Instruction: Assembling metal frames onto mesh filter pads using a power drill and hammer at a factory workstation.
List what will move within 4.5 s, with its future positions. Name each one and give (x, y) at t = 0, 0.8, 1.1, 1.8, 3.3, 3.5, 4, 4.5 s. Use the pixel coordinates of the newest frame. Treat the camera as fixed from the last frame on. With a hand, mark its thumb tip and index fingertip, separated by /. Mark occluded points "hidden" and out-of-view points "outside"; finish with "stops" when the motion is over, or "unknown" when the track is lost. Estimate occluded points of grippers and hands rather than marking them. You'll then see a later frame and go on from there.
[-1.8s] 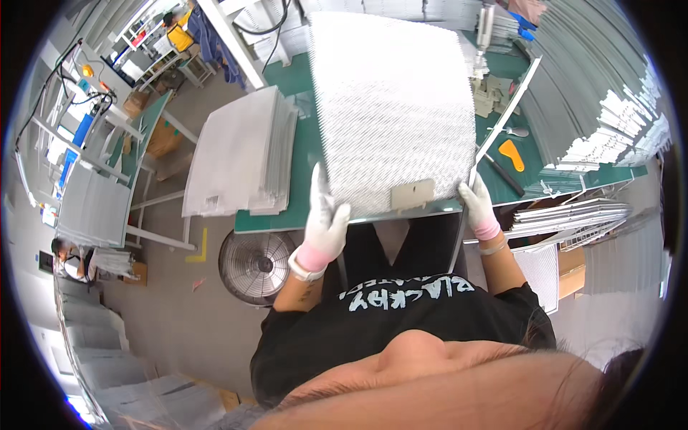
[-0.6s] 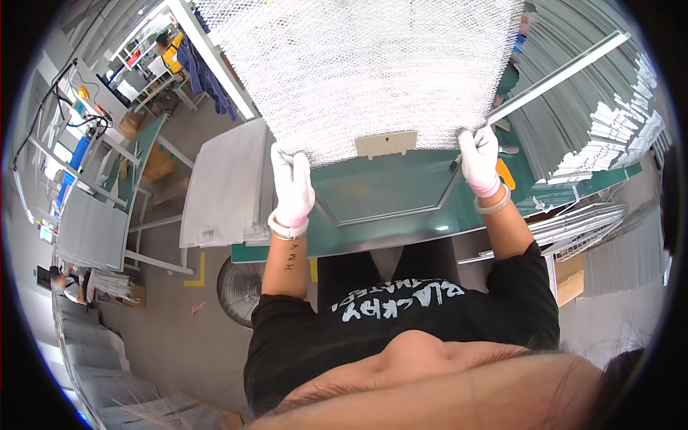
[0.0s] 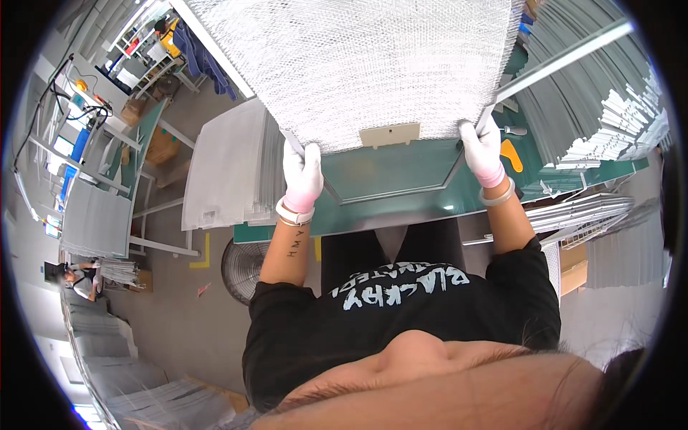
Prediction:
silver mesh filter pad with beige latch: (371, 56) (368, 58) (367, 62) (375, 60) (363, 53) (366, 54) (367, 85) (385, 139)
aluminium filter frame: (389, 156) (389, 156) (386, 157) (385, 156) (394, 163) (395, 166) (391, 171) (391, 171)
left hand: (311, 145)/(304, 121) (302, 153)/(287, 125) (306, 162)/(305, 145) (310, 151)/(303, 146) (311, 163)/(307, 151) (300, 138)/(294, 121) (314, 160)/(304, 147) (297, 157)/(286, 133)
right hand: (464, 118)/(465, 115) (470, 94)/(469, 89) (470, 96)/(470, 89) (473, 100)/(475, 99) (469, 106)/(473, 105) (462, 107)/(466, 99) (461, 132)/(457, 117) (470, 129)/(470, 120)

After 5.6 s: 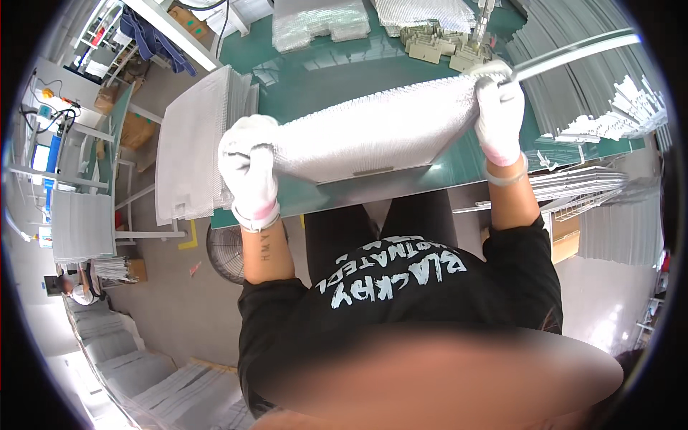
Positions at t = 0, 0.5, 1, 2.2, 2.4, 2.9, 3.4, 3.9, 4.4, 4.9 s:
silver mesh filter pad with beige latch: (371, 138) (390, 244) (389, 244) (390, 247) (392, 249) (379, 186) (356, 114) (359, 132) (396, 242) (384, 227)
aluminium filter frame: (371, 143) (390, 244) (389, 244) (390, 247) (392, 249) (379, 186) (356, 117) (359, 134) (396, 242) (384, 227)
left hand: (261, 136)/(261, 136) (333, 209)/(348, 188) (340, 188)/(353, 177) (386, 183)/(391, 175) (387, 181)/(380, 178) (260, 205)/(301, 177) (256, 116)/(241, 136) (268, 150)/(266, 145) (332, 223)/(341, 201) (325, 213)/(329, 194)
right hand: (475, 81)/(469, 82) (494, 261)/(486, 245) (482, 259)/(481, 251) (490, 257)/(482, 240) (489, 255)/(481, 240) (476, 131)/(470, 134) (408, 157)/(431, 123) (466, 72)/(466, 76) (501, 243)/(493, 231) (495, 219)/(489, 202)

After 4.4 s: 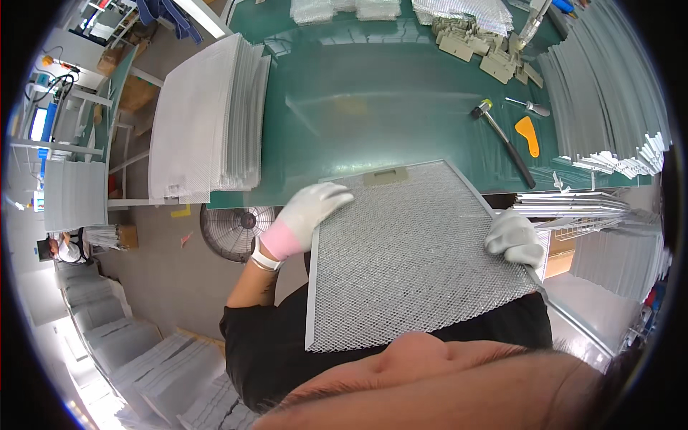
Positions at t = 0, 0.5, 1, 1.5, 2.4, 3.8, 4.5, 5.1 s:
silver mesh filter pad with beige latch: (406, 253) (397, 238) (384, 122) (382, 121) (387, 139) (361, 132) (363, 130) (369, 138)
aluminium filter frame: (406, 253) (397, 238) (384, 126) (382, 121) (389, 134) (361, 129) (363, 130) (369, 138)
left hand: (338, 220)/(350, 197) (332, 211)/(338, 190) (270, 102)/(266, 102) (267, 96)/(266, 91) (290, 114)/(284, 96) (269, 90)/(236, 63) (280, 93)/(252, 73) (295, 101)/(263, 87)
right hand: (512, 270)/(506, 257) (515, 252)/(511, 230) (502, 85)/(515, 112) (497, 88)/(513, 32) (481, 104)/(469, 86) (423, 78)/(347, 52) (380, 78)/(319, 58) (348, 81)/(344, 66)

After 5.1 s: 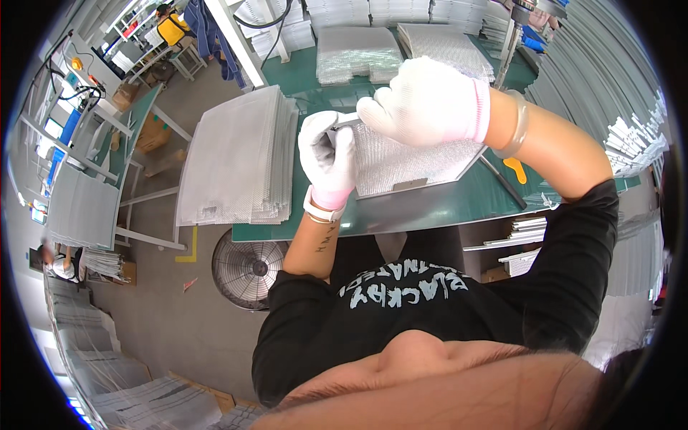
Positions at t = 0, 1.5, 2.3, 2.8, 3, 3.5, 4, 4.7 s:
silver mesh filter pad with beige latch: (403, 157) (396, 136) (392, 137) (397, 143) (396, 133) stops
aluminium filter frame: (403, 157) (396, 136) (392, 137) (397, 143) (396, 133) stops
black-handled hammer with yellow tip: (497, 173) (556, 153) (526, 157) (508, 168) stops
orange power drill with grey screw feeder: (519, 16) (519, 16) (519, 16) (532, 48) (524, 40) (510, 38) (493, 50) (521, 57)
left hand: (348, 132)/(329, 117) (474, 145)/(483, 114) (476, 143)/(474, 122) (485, 144)/(473, 149) (487, 132)/(475, 136) (487, 132)/(480, 130) (487, 138)/(481, 129) (488, 142)/(481, 132)
right hand: (389, 117)/(388, 107) (561, 191)/(559, 155) (536, 194)/(535, 158) (523, 24)/(530, 10) unknown

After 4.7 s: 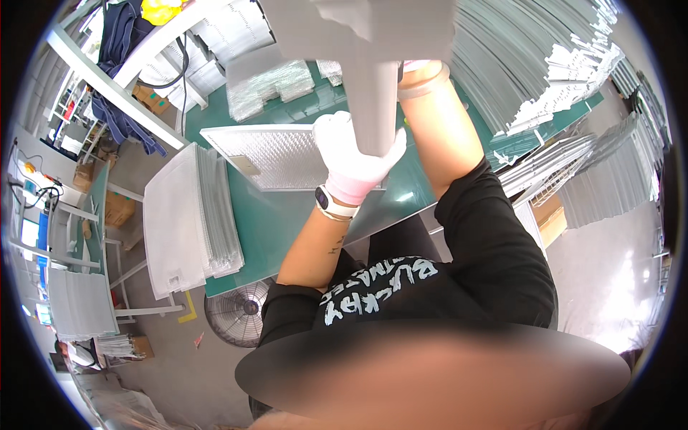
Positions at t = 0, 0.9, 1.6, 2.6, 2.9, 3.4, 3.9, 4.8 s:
silver mesh filter pad with beige latch: (292, 158) (347, 247) (374, 263) (389, 267) (390, 266) (385, 267) (382, 267) (369, 261)
aluminium filter frame: (292, 158) (347, 247) (371, 260) (386, 263) (386, 262) (382, 263) (379, 263) (368, 259)
orange power drill with grey screw feeder: (376, 32) (355, 73) (312, 141) (306, 185) (308, 176) (323, 161) (362, 152) (339, 86)
left hand: (398, 133)/(386, 126) (333, 218)/(308, 192) (349, 256)/(337, 243) (367, 263)/(366, 247) (366, 263)/(362, 243) (360, 262)/(357, 245) (357, 265)/(360, 245) (352, 252)/(340, 241)
right hand: outside outside (331, 55)/(304, 57) (311, 179)/(247, 144) (316, 164)/(262, 128) (336, 135)/(293, 131) (371, 158)/(341, 103) (341, 37)/(343, 15)

